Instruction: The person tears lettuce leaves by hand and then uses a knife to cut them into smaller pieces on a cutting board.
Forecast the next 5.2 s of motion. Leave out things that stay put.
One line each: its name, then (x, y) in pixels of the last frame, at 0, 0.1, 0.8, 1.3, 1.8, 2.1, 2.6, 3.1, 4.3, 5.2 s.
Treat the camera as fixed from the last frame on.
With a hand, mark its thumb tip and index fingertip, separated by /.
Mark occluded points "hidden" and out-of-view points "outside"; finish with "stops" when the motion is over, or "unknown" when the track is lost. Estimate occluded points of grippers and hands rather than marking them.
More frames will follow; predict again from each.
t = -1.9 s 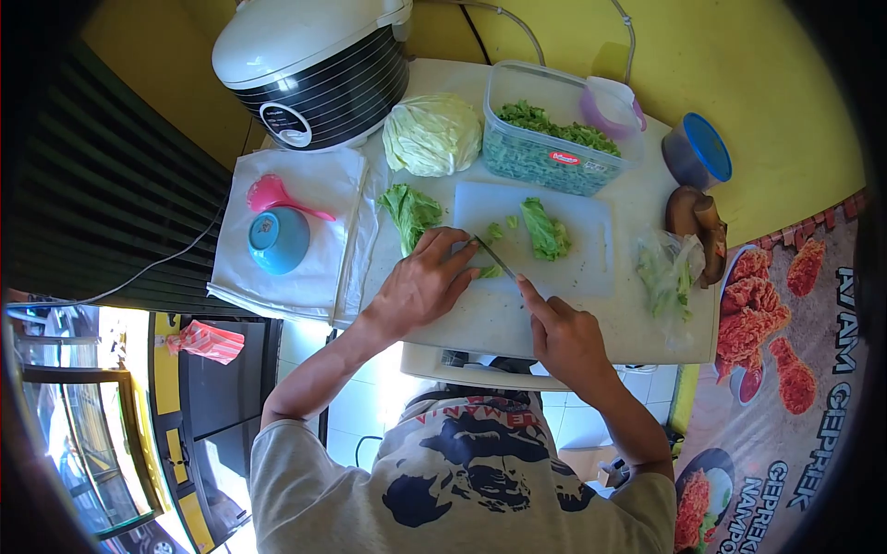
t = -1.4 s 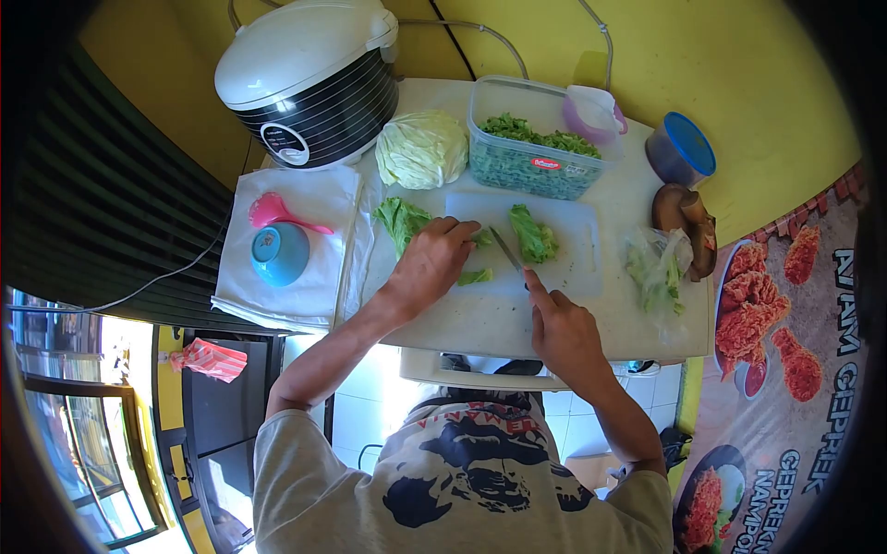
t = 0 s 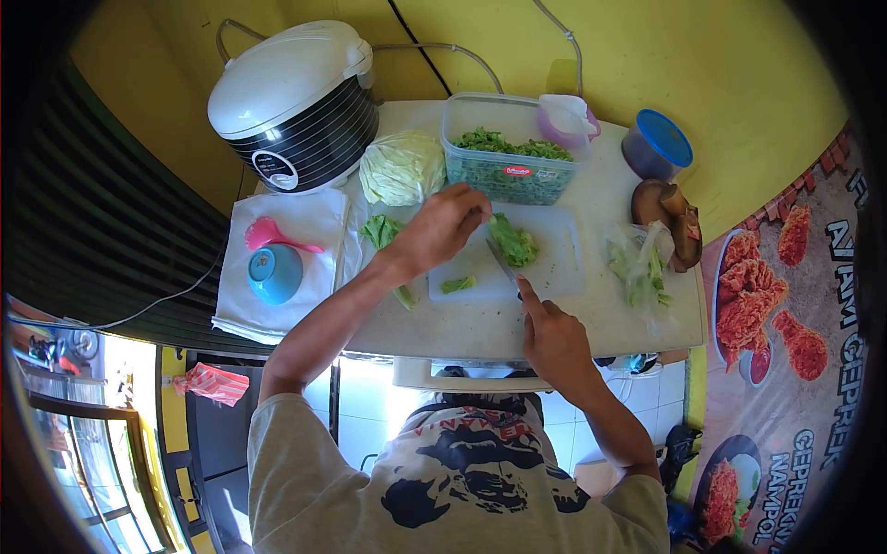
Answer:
black-handled kitchen knife: (509, 273) (511, 275) (523, 268) (493, 242) (511, 225) (499, 222) (495, 283) (493, 289) (488, 283) (488, 271)
small lettuce stem piece: (488, 219) (490, 172) hidden hidden hidden hidden hidden hidden hidden hidden
small lettuce stem piece: (459, 284) (459, 284) (457, 278) (468, 270) (479, 261) (476, 254) (456, 254) (460, 253) (460, 243) (458, 245)
left hand: (478, 218)/(485, 213) (478, 176)/(484, 168) (462, 282)/(463, 271) (462, 283)/(465, 273) (473, 274)/(470, 251) (462, 261)/(459, 254) (461, 286)/(462, 253) (466, 291)/(463, 259) (459, 298)/(455, 250) (461, 296)/(456, 258)
right hand: (526, 321)/(523, 276) (527, 326)/(523, 277) (531, 305)/(535, 282) (484, 281)/(495, 265) (490, 265)/(499, 255) (488, 256)/(496, 244) (514, 334)/(508, 287) (511, 343)/(506, 294) (510, 333)/(502, 286) (526, 312)/(498, 273)

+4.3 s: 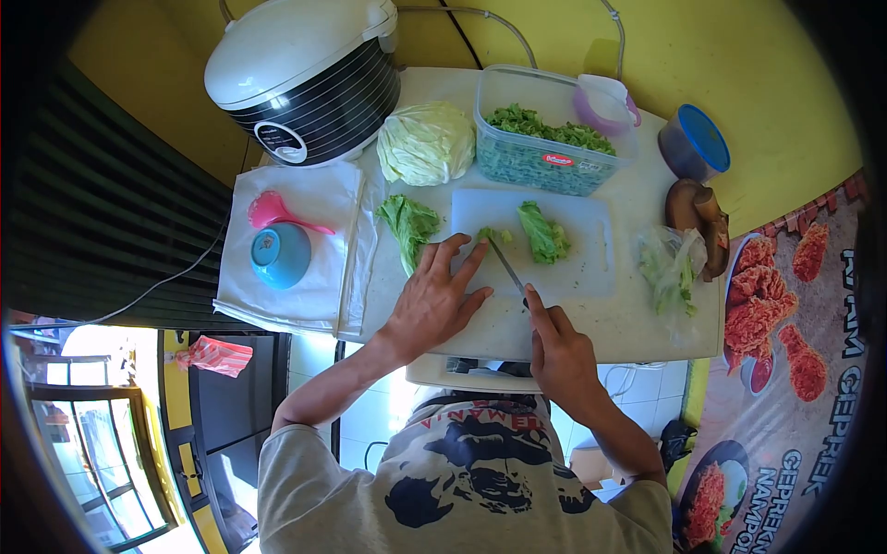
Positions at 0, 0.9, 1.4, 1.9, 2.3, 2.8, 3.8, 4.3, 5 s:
black-handled kitchen knife: (516, 280) (516, 266) (523, 272) (536, 269) (558, 266) (580, 270) (609, 271) (609, 248) (508, 225)
small lettuce stem piece: hidden hidden hidden hidden hidden hidden hidden (559, 235) (500, 258)
left hand: (483, 294)/(483, 242) (485, 292)/(483, 250) (474, 286)/(477, 256) (477, 239)/(483, 220) (492, 241)/(499, 230) (507, 153)/(519, 136) (551, 238)/(554, 228) (552, 241)/(559, 228) (483, 265)/(483, 253)
right hand: (534, 335)/(531, 286) (552, 313)/(527, 270) (562, 322)/(543, 279) (558, 317)/(550, 272) (578, 310)/(571, 268) (598, 312)/(594, 271) (621, 315)/(624, 284) (599, 288)/(612, 261) (515, 266)/(520, 241)

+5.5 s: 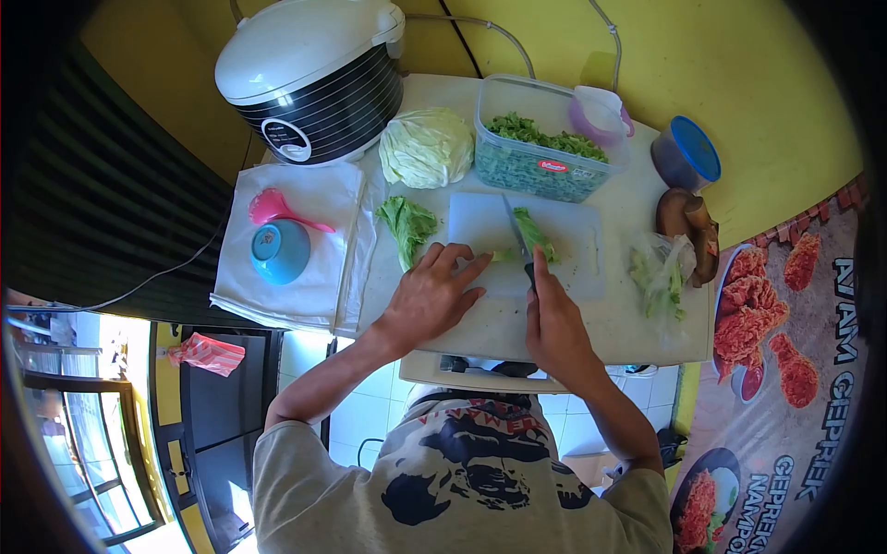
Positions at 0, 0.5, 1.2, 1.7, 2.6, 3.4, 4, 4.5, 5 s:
black-handled kitchen knife: (523, 249) (511, 280) (506, 275) (510, 273) (532, 290) (556, 294) (585, 285) (602, 275) (576, 241)
folded green lettuce leaf: (534, 235) (534, 235) (534, 235) (534, 235) (534, 235) (534, 235) (534, 235) (560, 252) (546, 238)
left hand: (477, 294)/(488, 256) (491, 300)/(495, 259) (489, 290)/(493, 253) (492, 287)/(497, 255) (492, 256)/(497, 246) (509, 165)/(508, 159) (549, 194)/(560, 179) (561, 243)/(562, 237) (546, 256)/(549, 248)
right hand: (525, 302)/(540, 245) (516, 350)/(527, 282) (514, 348)/(520, 284) (518, 343)/(522, 281) (545, 331)/(543, 291) (566, 334)/(566, 291) (589, 328)/(597, 286) (599, 313)/(606, 283) (557, 269)/(560, 263)

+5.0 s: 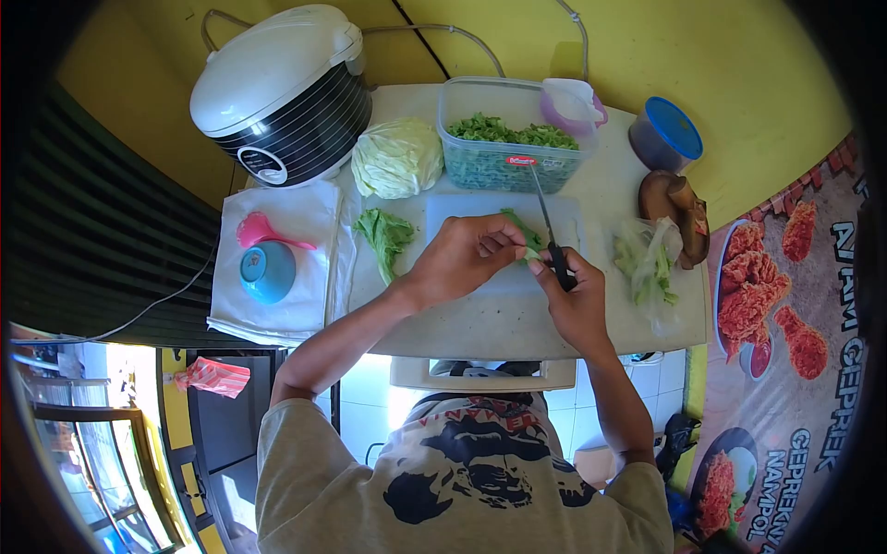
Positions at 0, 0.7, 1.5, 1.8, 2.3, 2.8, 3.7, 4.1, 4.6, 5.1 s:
black-handled kitchen knife: (550, 234) (488, 241) (488, 282) (487, 284) (485, 282) (487, 284) (510, 283) (521, 277) (521, 279) (526, 286)
small lettuce stem piece: (528, 255) (475, 267) (472, 258) (475, 255) (475, 253) (475, 252) (477, 246) (484, 251) hidden hidden
left hand: (519, 253)/(522, 244) (458, 269)/(460, 260) (459, 261)/(455, 261) (459, 259)/(454, 261) (459, 259)/(456, 261) (461, 263)/(454, 257) (461, 253)/(464, 242) (468, 253)/(475, 235) (478, 246)/(479, 237) (469, 124)/(473, 103)
right hand: (533, 265)/(536, 258) (487, 271)/(493, 268) (506, 339)/(499, 287) (507, 339)/(498, 288) (509, 339)/(496, 290) (507, 345)/(499, 291) (528, 324)/(519, 281) (537, 319)/(530, 278) stops

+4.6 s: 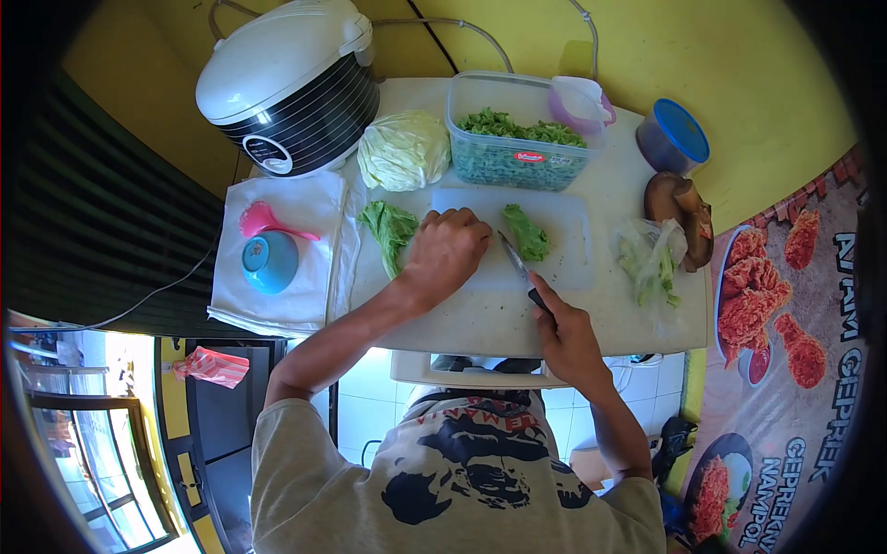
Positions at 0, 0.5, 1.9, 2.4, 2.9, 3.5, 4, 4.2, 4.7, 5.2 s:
black-handled kitchen knife: (525, 276) (530, 283) (550, 229) (555, 234) (554, 230) (565, 223) (581, 229) (582, 228) (560, 233) (552, 238)
folded green lettuce leaf: (525, 233) (525, 233) (506, 260) (509, 275) (502, 258) (512, 255) (513, 253) (510, 257) (494, 262) (494, 264)
left hand: (483, 241)/(485, 233) (478, 118)/(483, 97) (494, 269)/(514, 212) (508, 284)/(516, 263) (503, 254)/(513, 255) (512, 246)/(522, 245) (526, 259)/(520, 252) (528, 265)/(512, 250) (510, 267)/(499, 251) (510, 270)/(507, 257)
right hand: (539, 314)/(534, 272) (541, 315)/(537, 277) (525, 263)/(527, 252) (523, 265)/(527, 251) (523, 266)/(522, 254) (532, 261)/(537, 256) (545, 259)/(539, 256) (544, 261)/(539, 258) (523, 266)/(521, 264) (523, 265)/(522, 271)

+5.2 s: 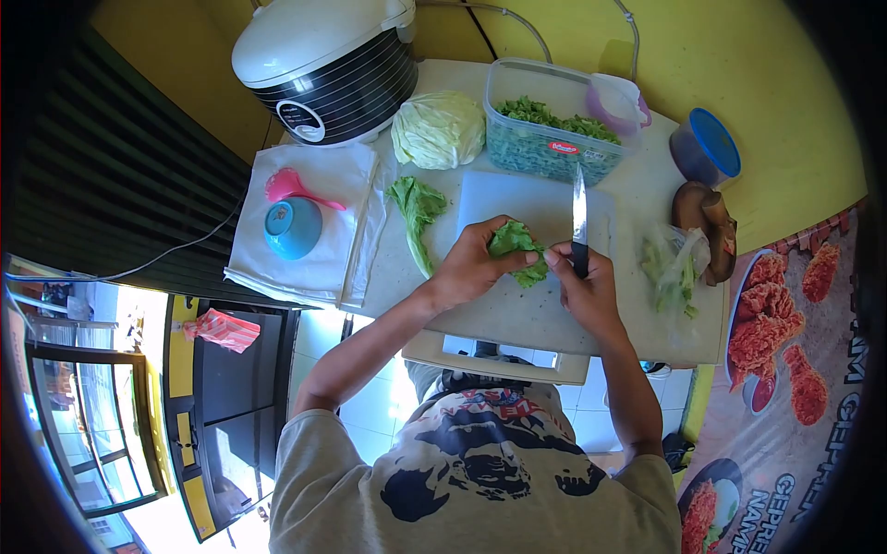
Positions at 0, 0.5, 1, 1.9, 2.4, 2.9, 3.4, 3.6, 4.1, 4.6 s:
black-handled kitchen knife: (579, 231) (610, 219) (706, 229) (563, 214) (577, 212) (570, 223) (538, 240) (534, 238) (527, 227) (558, 289)
folded green lettuce leaf: (518, 251) (512, 240) (523, 259) (532, 266) (527, 245) (525, 237) (520, 229) stops
left hand: (534, 258)/(532, 245) (523, 243)/(524, 233) (531, 275)/(535, 224) (525, 258)/(524, 220) (514, 224)/(519, 216) (512, 215)/(513, 188) (509, 251)/(511, 218) stops
right hand: (547, 255)/(546, 261) (585, 238)/(585, 261) (679, 246)/(681, 248) (540, 256)/(546, 234) (549, 258)/(557, 257) (562, 251)/(570, 239) (550, 293)/(547, 243) (546, 294)/(542, 243) (541, 285)/(535, 232) (572, 346)/(568, 298)

